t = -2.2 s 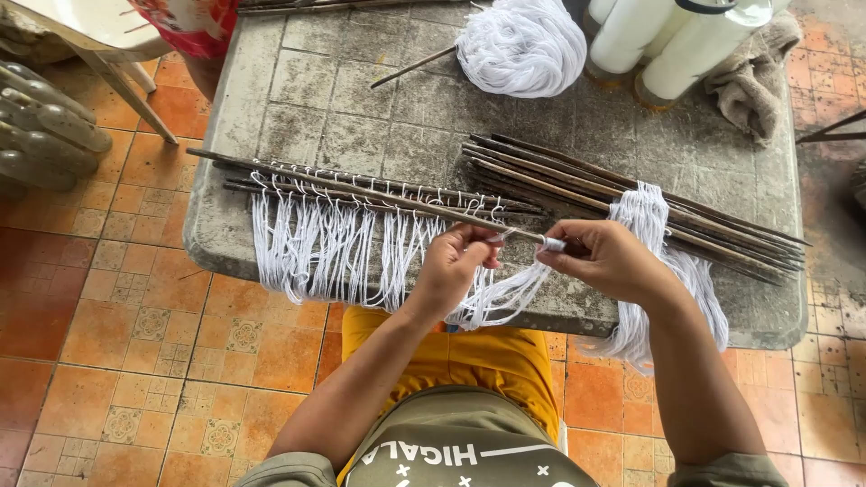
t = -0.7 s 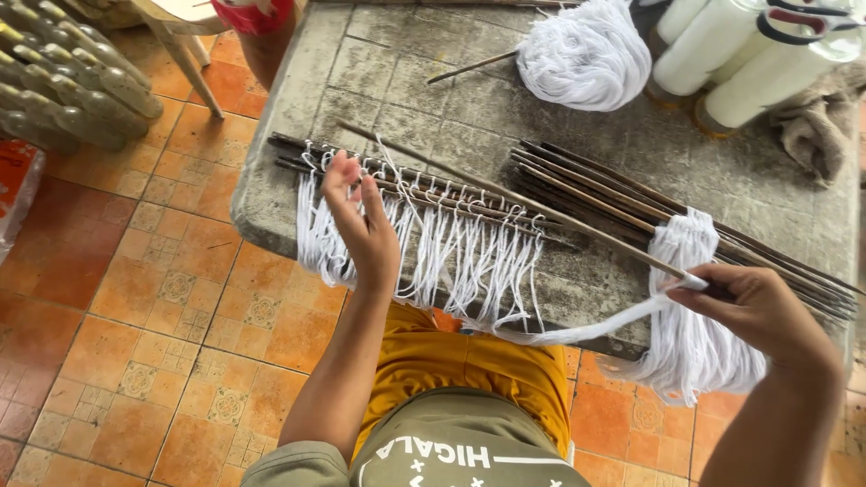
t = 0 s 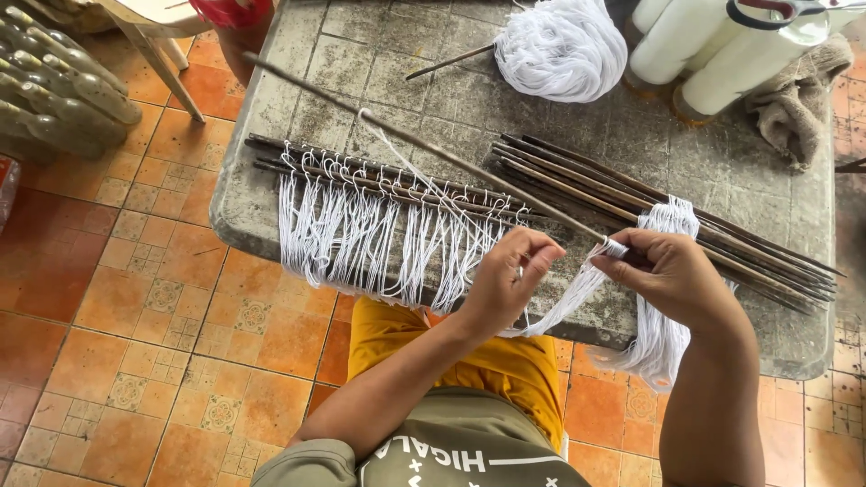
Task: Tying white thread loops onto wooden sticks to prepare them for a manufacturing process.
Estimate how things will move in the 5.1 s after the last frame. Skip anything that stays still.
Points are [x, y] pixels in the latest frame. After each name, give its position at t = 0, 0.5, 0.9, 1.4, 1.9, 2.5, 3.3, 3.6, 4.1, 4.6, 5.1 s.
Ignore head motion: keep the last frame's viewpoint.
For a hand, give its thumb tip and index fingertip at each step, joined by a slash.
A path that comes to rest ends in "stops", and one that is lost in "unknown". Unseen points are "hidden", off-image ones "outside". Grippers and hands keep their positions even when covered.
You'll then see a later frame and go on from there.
long wooden stick: [444, 156] [435, 158] [410, 184] [478, 190] [496, 210] [496, 220] [418, 151] [387, 136] [427, 185] [460, 179] [478, 199]
bunch of white thread loops: [562, 304] [545, 285] [534, 292] [549, 306] [553, 312] [564, 309] [548, 297] [535, 291] [486, 277] [505, 279] [503, 286]
left hand: [556, 256]/[560, 258] [536, 250]/[540, 246] [484, 228]/[492, 227] [397, 201]/[388, 192] [354, 188]/[333, 160] [426, 212]/[431, 220] [521, 267]/[524, 240] [552, 262]/[553, 253] [371, 184]/[384, 182] [333, 174]/[326, 161] [293, 162]/[299, 150]
right hand: [595, 265]/[601, 270] [586, 268]/[577, 247] [564, 266]/[563, 267] [621, 271]/[617, 269] [636, 282]/[638, 289] [633, 287]/[634, 295] [585, 260]/[581, 256] [559, 252]/[556, 240] [575, 269]/[574, 270] [605, 271]/[600, 266] [624, 283]/[615, 274]

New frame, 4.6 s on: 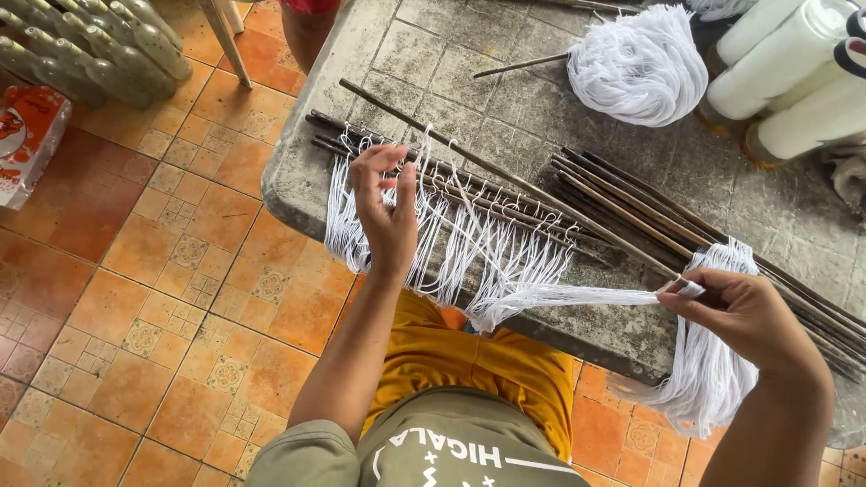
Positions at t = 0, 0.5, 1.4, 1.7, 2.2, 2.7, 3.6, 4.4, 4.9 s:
long wooden stick: [525, 188] [537, 211] [537, 214] [540, 213] [539, 222] [548, 222] [559, 211] [562, 222] [474, 172]
bunch of white thread loops: [555, 296] [560, 305] [555, 307] [559, 307] [562, 309] [562, 310] [580, 320] [599, 339] [572, 334]
left hand: [410, 166]/[404, 152] [372, 148]/[379, 136] [416, 168]/[413, 170] [416, 173]/[384, 153] [411, 171]/[414, 175] [386, 196]/[395, 189] [383, 305]/[385, 302] [446, 218]/[424, 154] [622, 314]/[628, 278]
right hand: [666, 306]/[659, 300] [681, 321]/[672, 310] [680, 321]/[670, 314] [684, 323]/[674, 313] [684, 327]/[672, 314] [687, 325]/[676, 316] [704, 324]/[698, 316] [701, 333]/[692, 328] [630, 300]/[626, 302]

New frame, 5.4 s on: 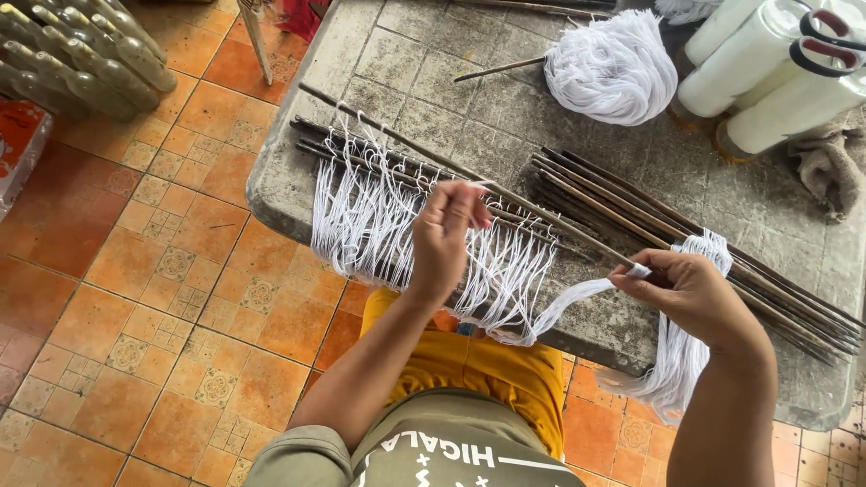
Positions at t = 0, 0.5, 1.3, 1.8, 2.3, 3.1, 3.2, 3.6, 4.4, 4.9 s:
long wooden stick: [480, 181] [495, 185] [456, 156] [427, 139] [450, 177] [443, 172] [434, 173] [437, 181] [457, 169] [434, 163]
bunch of white thread loops: [552, 311] [566, 316] [558, 308] [546, 310] [531, 295] [542, 315] [545, 315] [526, 315] [519, 315] [525, 318]
left hand: [467, 195]/[480, 208] [390, 163]/[405, 159] [572, 272]/[578, 249] [582, 271]/[583, 262] [477, 208]/[493, 216] [534, 248]/[530, 232] [581, 290]/[577, 262] [511, 240]/[519, 239] [444, 226]/[434, 207] [550, 262]/[558, 256]
right hand: [616, 286]/[610, 285] [634, 293]/[625, 286] [604, 268]/[610, 268] [584, 262]/[584, 255] [591, 275]/[595, 278] [593, 277]/[592, 280] [586, 274]/[585, 277] [582, 274]/[594, 285] [598, 270]/[608, 268] [583, 272]/[584, 270]

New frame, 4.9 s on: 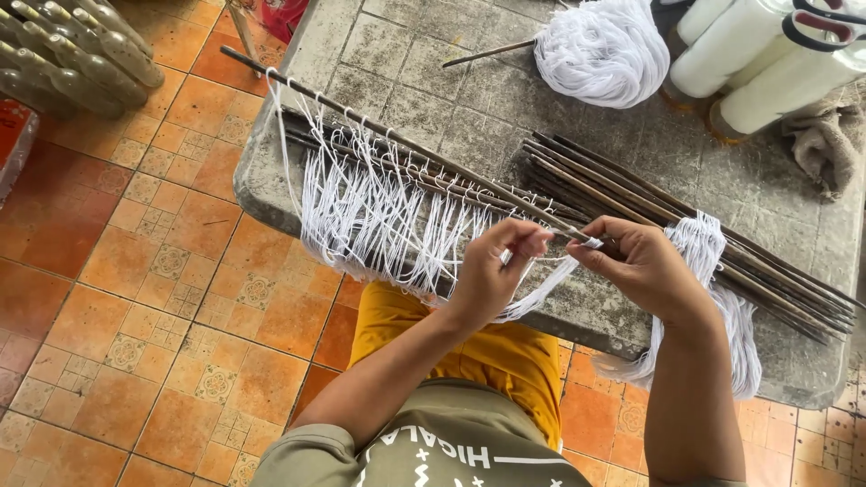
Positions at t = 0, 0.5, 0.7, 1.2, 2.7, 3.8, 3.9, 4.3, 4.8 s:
long wooden stick: [419, 149] [432, 156] [443, 157] [426, 154] [431, 139] [421, 153] [422, 149] [432, 145] [413, 139]
bunch of white thread loops: [514, 304] [497, 295] [499, 295] [462, 265] [444, 245] [429, 236] [428, 237] [464, 261] [416, 220]
left hand: [539, 247]/[546, 240] [405, 178]/[413, 167] [408, 185]/[394, 164] [557, 266]/[558, 260] [556, 246]/[556, 242] [550, 249]/[546, 219] [547, 242]/[552, 241] [455, 192]/[468, 189] [554, 242]/[555, 231]
right hand: [572, 256]/[574, 255] [584, 267]/[586, 258] [588, 263]/[599, 263] [575, 259]/[574, 256] [577, 243]/[579, 245] [564, 248]/[571, 252] [567, 244]/[568, 245] [572, 241]/[572, 242] [564, 238]/[572, 231]

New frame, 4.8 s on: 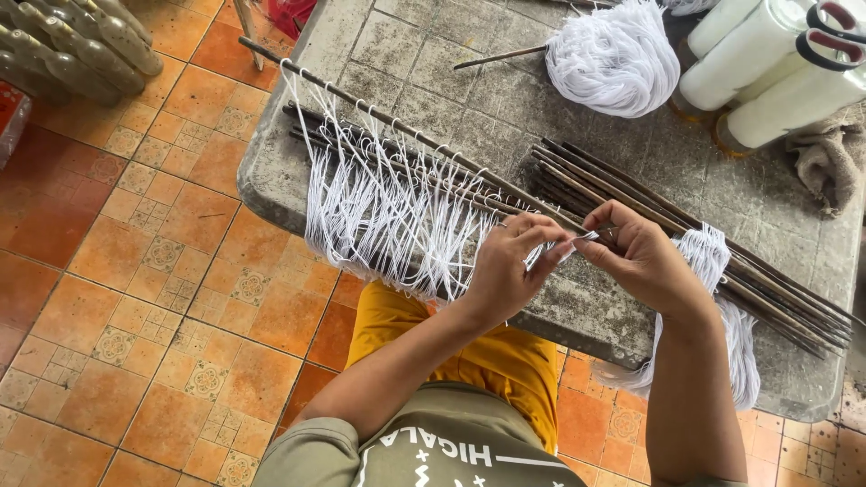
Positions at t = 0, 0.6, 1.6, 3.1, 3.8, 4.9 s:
long wooden stick: [426, 141] [429, 139] [411, 132] [418, 129] [385, 136] [445, 116]
bunch of white thread loops: [426, 223] [424, 223] [421, 219] [426, 216] [418, 219] [431, 199]
left hand: [567, 250]/[567, 239] [502, 225]/[502, 212] [564, 250]/[566, 240] [571, 266]/[572, 263] [526, 234]/[534, 240] [545, 245]/[561, 230]
right hand: [577, 247]/[584, 240] [583, 242]/[589, 237] [578, 247]/[580, 232] [586, 238]/[577, 237] [568, 257]/[569, 254] [569, 237]/[572, 234]

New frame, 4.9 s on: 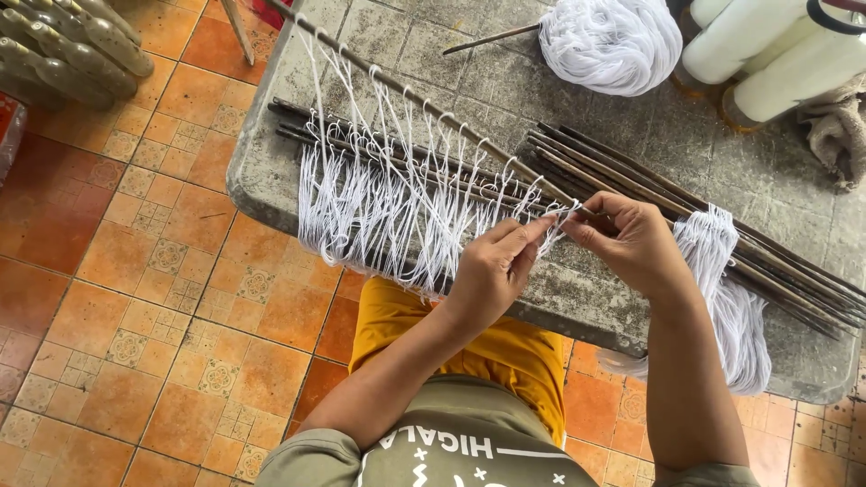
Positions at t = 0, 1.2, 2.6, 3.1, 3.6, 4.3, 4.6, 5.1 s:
long wooden stick: [430, 108] [400, 126] [357, 159] [394, 98] [379, 164] [391, 172] [393, 169] [379, 163]
bunch of white thread loops: [419, 196] [417, 203] [393, 242] [429, 213] [406, 237] [406, 232] [406, 230] [394, 228]
left hand: [540, 240]/[555, 224] [547, 233]/[545, 228] [590, 294]/[581, 261] [507, 358]/[498, 363] [569, 291]/[570, 236] [540, 271]/[523, 208] [532, 267]/[520, 206] [532, 281]/[540, 246]
right hand: [565, 230]/[568, 227] [583, 241]/[585, 251] [599, 251]/[615, 284] [649, 196]/[653, 241] [603, 211]/[602, 255] [592, 207]/[595, 253] [591, 205]/[592, 248] [588, 205]/[589, 247]

